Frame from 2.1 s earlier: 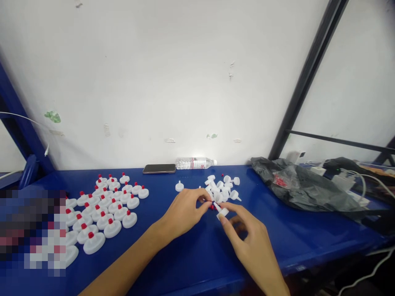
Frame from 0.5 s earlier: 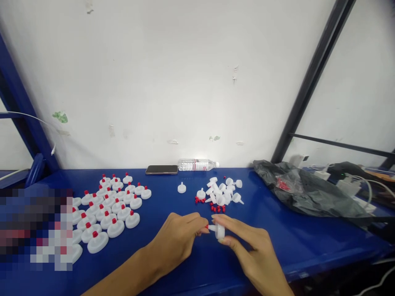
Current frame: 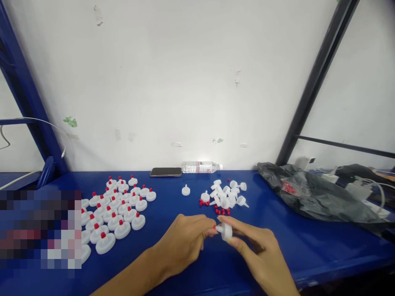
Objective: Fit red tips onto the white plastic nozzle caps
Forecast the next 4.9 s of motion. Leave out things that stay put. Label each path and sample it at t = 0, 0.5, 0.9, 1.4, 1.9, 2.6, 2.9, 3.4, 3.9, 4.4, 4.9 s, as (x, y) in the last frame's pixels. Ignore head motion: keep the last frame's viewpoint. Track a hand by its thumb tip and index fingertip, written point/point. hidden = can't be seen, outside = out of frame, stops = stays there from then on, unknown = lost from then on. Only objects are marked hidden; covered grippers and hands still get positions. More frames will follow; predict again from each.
white nozzle cap: (226, 232) (195, 221) (175, 213) (153, 205) stops
white nozzle cap: (186, 191) (186, 191) (186, 191) (190, 191) (223, 221) (182, 271) (207, 250) (225, 235) (233, 223) (226, 228) (225, 235)
small red tip: (215, 228) hidden hidden hidden (153, 199) stops
small red tip: hidden hidden hidden hidden hidden hidden hidden hidden (200, 202) (214, 225) (214, 232)
left hand: (208, 227)/(214, 241) (180, 199)/(177, 207) (158, 193)/(158, 196) (192, 184)/(189, 191) (222, 215)/(217, 219) (205, 196)/(204, 204) (198, 199)/(200, 197) (202, 203)/(202, 204) (199, 202)/(204, 206) (214, 225)/(217, 227) (210, 231)/(211, 243)
right hand: (226, 236)/(219, 219) (226, 225)/(219, 221) (223, 227)/(219, 237) (225, 225)/(220, 223) (222, 228)/(220, 218) outside/(169, 279) (205, 258)/(195, 258) (219, 239)/(216, 235) (228, 226)/(230, 222) (221, 236)/(221, 217) (219, 245)/(219, 224)

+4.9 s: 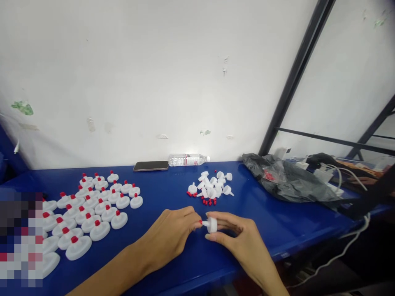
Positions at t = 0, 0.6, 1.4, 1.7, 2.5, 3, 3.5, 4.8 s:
white nozzle cap: (211, 224) (210, 230) (204, 226) hidden hidden (144, 209) stops
white nozzle cap: (192, 189) (192, 189) (192, 189) (192, 189) (192, 189) (191, 187) (191, 184) (212, 219)
small red tip: (201, 223) (200, 230) (200, 217) hidden hidden (143, 202) stops
left hand: (197, 222)/(198, 233) (188, 231)/(194, 242) (200, 212)/(203, 222) (180, 202)/(175, 212) (145, 193)/(142, 201) (196, 184)/(196, 181) (190, 175)/(192, 178) (184, 190)/(187, 194)
right hand: (205, 235)/(206, 215) (204, 244)/(202, 220) (202, 232)/(202, 221) (205, 225)/(202, 222) (206, 226)/(203, 232) (206, 225)/(203, 233) (209, 221)/(208, 208) (208, 223)/(209, 214)

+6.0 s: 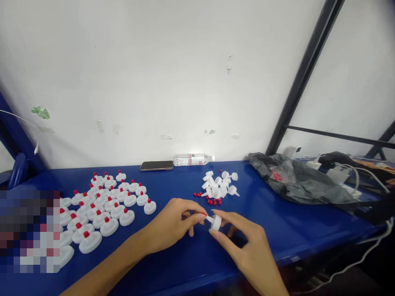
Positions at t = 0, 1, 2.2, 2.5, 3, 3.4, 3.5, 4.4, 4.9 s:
white nozzle cap: (215, 222) (214, 223) (163, 203) (154, 199) stops
white nozzle cap: hidden hidden hidden hidden hidden (211, 187) (213, 188) (228, 217) (251, 214)
small red tip: (205, 215) (205, 219) (161, 197) (153, 192) stops
left hand: (207, 215)/(209, 220) (204, 215)/(201, 234) (180, 187)/(179, 187) (213, 195)/(215, 189) (206, 194)/(212, 189) (207, 194)/(215, 191) (211, 191)/(216, 185) (234, 214)/(233, 196) (225, 222)/(223, 215)
right hand: (213, 230)/(210, 212) (215, 231)/(209, 212) (216, 224)/(210, 218) (216, 223)/(209, 217) (216, 223)/(209, 218) (218, 221)/(212, 215) (221, 217)/(218, 208) (219, 218)/(217, 203) (239, 210)/(240, 204)

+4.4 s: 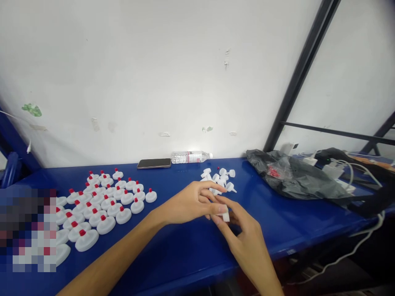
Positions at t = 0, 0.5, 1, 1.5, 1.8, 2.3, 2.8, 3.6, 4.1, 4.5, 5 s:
white nozzle cap: (225, 214) (247, 210) (244, 208) (237, 207) (227, 211) (214, 216) (214, 222) (215, 224) (190, 214) (174, 208) (157, 201)
small red tip: hidden hidden hidden hidden hidden (202, 213) (203, 218) (205, 220) (176, 197) (167, 196) (157, 194)
left hand: (230, 210)/(230, 193) (222, 218)/(220, 212) (212, 208)/(214, 211) (209, 199)/(208, 204) (199, 202)/(196, 204) (208, 218)/(208, 214) (204, 217)/(201, 232) (207, 221)/(210, 232) (179, 197)/(174, 205) (163, 191)/(163, 195) (203, 182)/(203, 179)
right hand: (216, 214)/(214, 200) (235, 206)/(236, 200) (244, 206)/(235, 200) (234, 206)/(231, 200) (225, 210)/(224, 207) (211, 222)/(212, 211) (208, 230)/(210, 217) (210, 238)/(214, 220) (221, 213)/(217, 208) (226, 210)/(223, 209) (227, 209)/(224, 212)

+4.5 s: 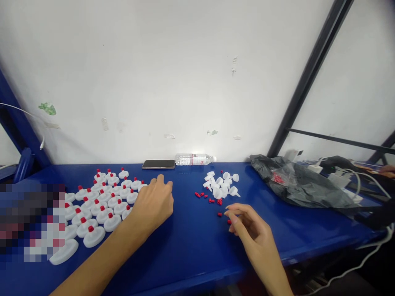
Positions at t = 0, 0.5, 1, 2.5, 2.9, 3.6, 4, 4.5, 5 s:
white nozzle cap: (181, 208) (163, 201) stops
white nozzle cap: hidden (209, 182) (211, 181) (227, 215) (225, 217) (226, 221) (228, 217) hidden hidden
small red tip: (174, 196) (163, 194) stops
small red tip: hidden hidden hidden (218, 209) (218, 212) (216, 218) (221, 211) hidden hidden
left hand: (168, 191)/(168, 195) (207, 185)/(207, 182) (210, 181)/(212, 182) (222, 208)/(221, 211) (219, 212)/(212, 227) (211, 216)/(208, 233) (223, 205)/(224, 214) (176, 178)/(172, 185) (197, 185)/(196, 182)
right hand: (231, 213)/(228, 212) (232, 213)/(228, 215) (233, 212)/(232, 205) (221, 220)/(226, 212) (219, 222)/(222, 210) (220, 224)/(219, 212) (226, 217)/(221, 206) (233, 212)/(226, 212) (238, 210)/(232, 209)

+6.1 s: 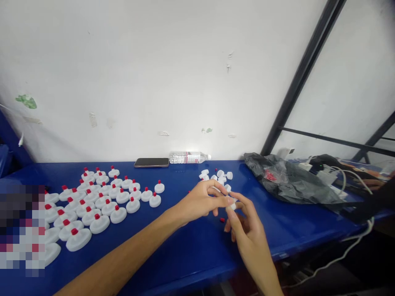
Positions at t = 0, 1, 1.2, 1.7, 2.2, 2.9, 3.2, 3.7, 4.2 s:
white nozzle cap: (231, 205) (240, 209) (240, 208) (217, 212) (214, 219) (212, 223) (215, 217) hidden hidden
small red tip: hidden hidden hidden (204, 210) (203, 214) (201, 222) (206, 213) (176, 189) hidden
left hand: (241, 199)/(228, 198) (218, 207)/(217, 210) (203, 206)/(202, 204) (207, 210)/(204, 211) (206, 214)/(205, 222) (201, 219)/(194, 235) (207, 212)/(209, 221) (178, 187)/(174, 194) (172, 182)/(176, 182)
right hand: (229, 207)/(229, 194) (237, 206)/(232, 210) (233, 207)/(236, 203) (216, 216)/(214, 206) (210, 225)/(210, 212) (207, 231)/(206, 214) (211, 221)/(209, 209) (215, 216)/(211, 213) (215, 218)/(210, 214)

